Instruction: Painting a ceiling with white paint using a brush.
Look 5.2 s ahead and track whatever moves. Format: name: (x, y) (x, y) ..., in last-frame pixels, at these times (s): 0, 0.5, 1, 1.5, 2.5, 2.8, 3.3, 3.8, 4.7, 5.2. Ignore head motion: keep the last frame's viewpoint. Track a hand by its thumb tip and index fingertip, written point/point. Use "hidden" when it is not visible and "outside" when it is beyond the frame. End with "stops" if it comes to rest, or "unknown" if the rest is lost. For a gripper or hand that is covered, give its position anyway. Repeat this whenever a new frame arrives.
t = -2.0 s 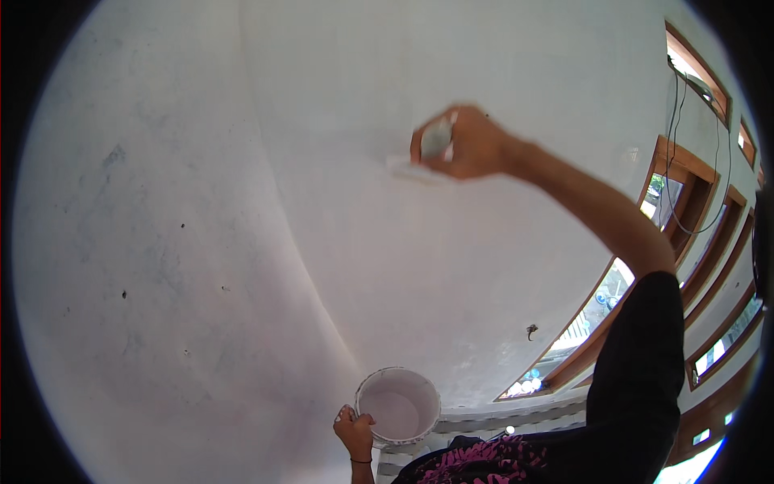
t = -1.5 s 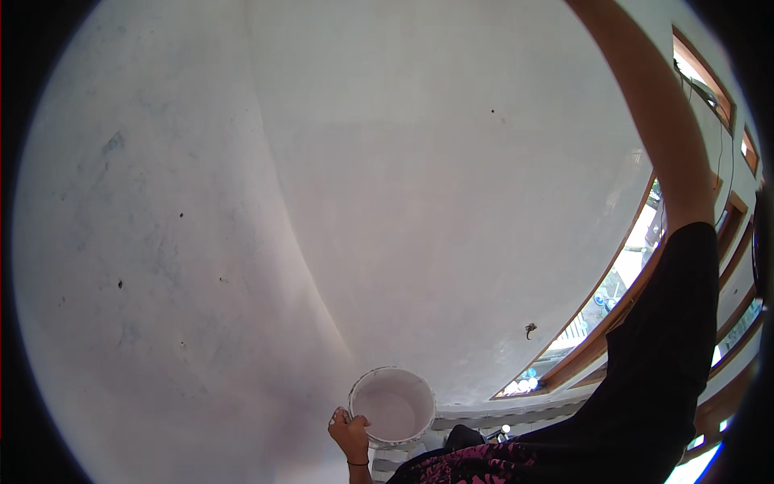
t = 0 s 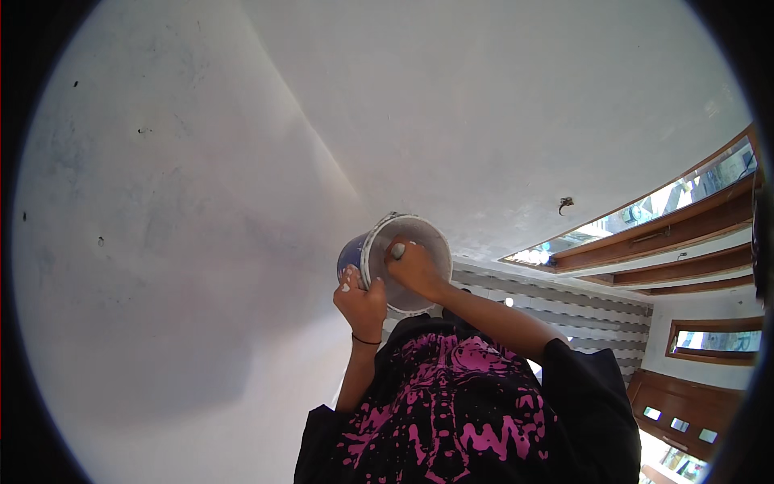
wide paint brush with pale green handle: (397, 253) (414, 255) (511, 218) hidden hidden hidden hidden hidden hidden hidden
white and blue paint bucket: (399, 263) (405, 259) (430, 256) (429, 232) (410, 260) (411, 260) (412, 261) (413, 259) (408, 251) (411, 253)
left hand: (374, 280)/(357, 272) (368, 279)/(356, 285) (375, 269)/(348, 273) (378, 242)/(359, 248) (376, 273)/(361, 276) (377, 273)/(362, 278) (378, 273)/(364, 277) (382, 268)/(369, 272) stops
right hand: (390, 255)/(393, 253) (425, 254)/(420, 248) (553, 197)/(545, 192) unknown

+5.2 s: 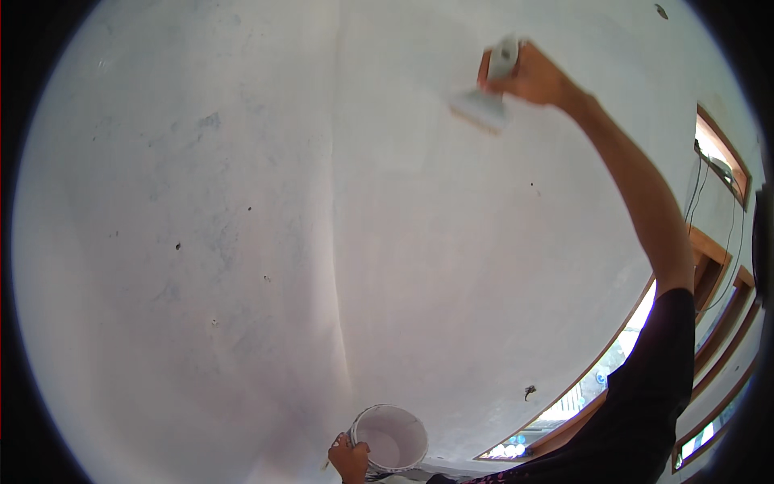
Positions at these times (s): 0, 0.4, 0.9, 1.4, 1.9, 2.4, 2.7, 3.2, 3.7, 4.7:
wide paint brush with pale green handle: (486, 98) (481, 168) (466, 262) (394, 439) (377, 446) (390, 439) (408, 435) (437, 394) (443, 360) (397, 134)
white and blue paint bucket: (388, 438) (385, 440) (383, 446) (371, 447) (368, 449) (368, 448) (373, 447) (392, 434) (406, 395) (380, 397)
left hand: (363, 448)/(350, 450) (361, 449)/(347, 452) (355, 457)/(344, 455) (344, 460)/(335, 461) (350, 459)/(333, 450) (351, 460)/(334, 450) (354, 457)/(341, 452) (352, 439)/(333, 439) (355, 400)/(330, 399) (352, 403)/(339, 408)
right hand: (489, 86)/(489, 81) (485, 17)/(482, 11) (473, 276)/(474, 271) (403, 434)/(401, 433) (370, 449)/(370, 447) (403, 435)/(400, 434) (433, 425)/(430, 424) (458, 373)/(457, 366) (458, 350)/(458, 343) (408, 107)/(406, 106)

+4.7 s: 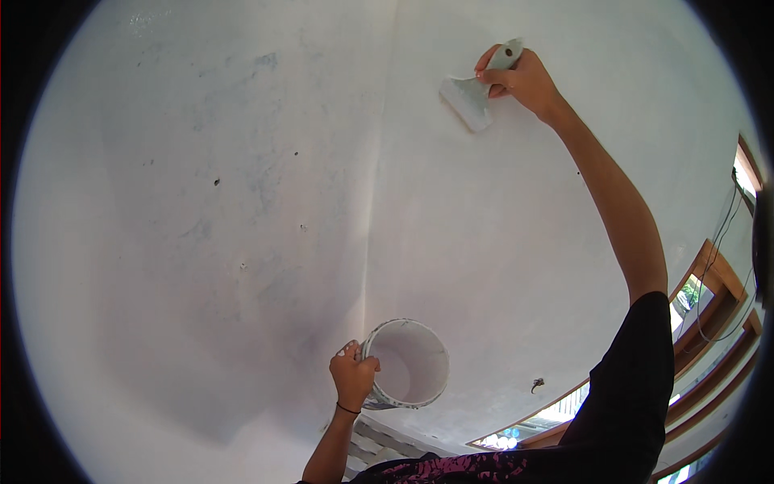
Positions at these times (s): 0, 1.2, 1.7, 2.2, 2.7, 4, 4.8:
wide paint brush with pale green handle: (475, 91) (471, 98) (516, 27) (534, 16) (501, 52) (515, 16) (431, 73)
white and blue paint bucket: (404, 363) (407, 372) (405, 374) (406, 375) (403, 374) (402, 378) (399, 393)
left hand: (375, 364)/(360, 367) (376, 376)/(361, 378) (373, 380)/(358, 383) (376, 380)/(361, 383) (374, 382)/(357, 383) (374, 388)/(358, 391) (378, 400)/(364, 403)
right hand: (491, 65)/(489, 63) (471, 87)/(471, 84) (518, 4)/(524, 0) outside (507, 83)/(495, 74) (517, 42)/(514, 32) (429, 61)/(432, 58)

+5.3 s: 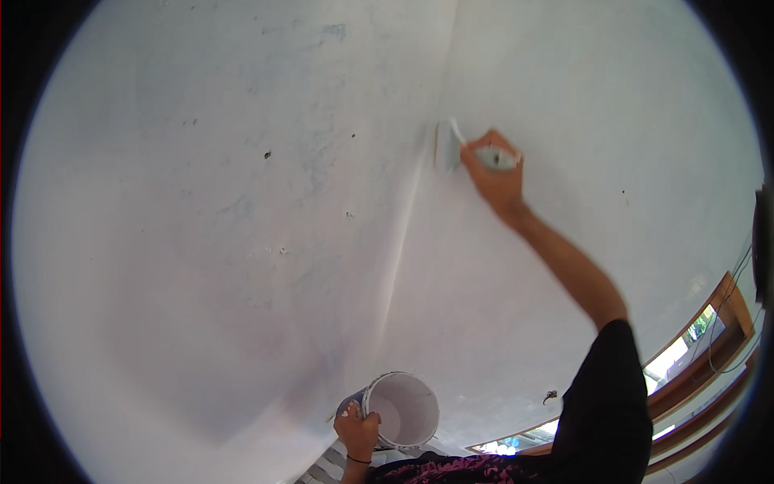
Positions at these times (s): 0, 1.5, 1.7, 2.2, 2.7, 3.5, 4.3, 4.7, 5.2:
wide paint brush with pale green handle: (460, 149) (433, 219) (446, 171) (425, 376) (377, 408) (444, 385) (460, 169) (462, 182) (491, 129)
right hand: (464, 145)/(473, 149) (433, 221)/(437, 222) (445, 179)/(454, 184) (426, 362)/(432, 363) (372, 415)/(374, 408) (460, 376)/(465, 373) (464, 171)/(469, 174) (465, 189)/(470, 190) (495, 121)/(501, 122)

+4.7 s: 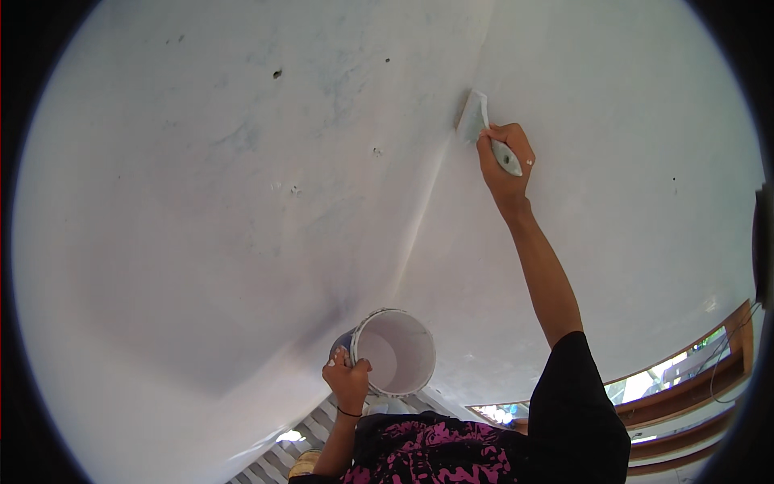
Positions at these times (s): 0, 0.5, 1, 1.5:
wide paint brush with pale green handle: (484, 126) (519, 72) (500, 71) outside
right hand: (486, 133)/(491, 134) (525, 63)/(532, 66) (504, 60)/(508, 58) outside

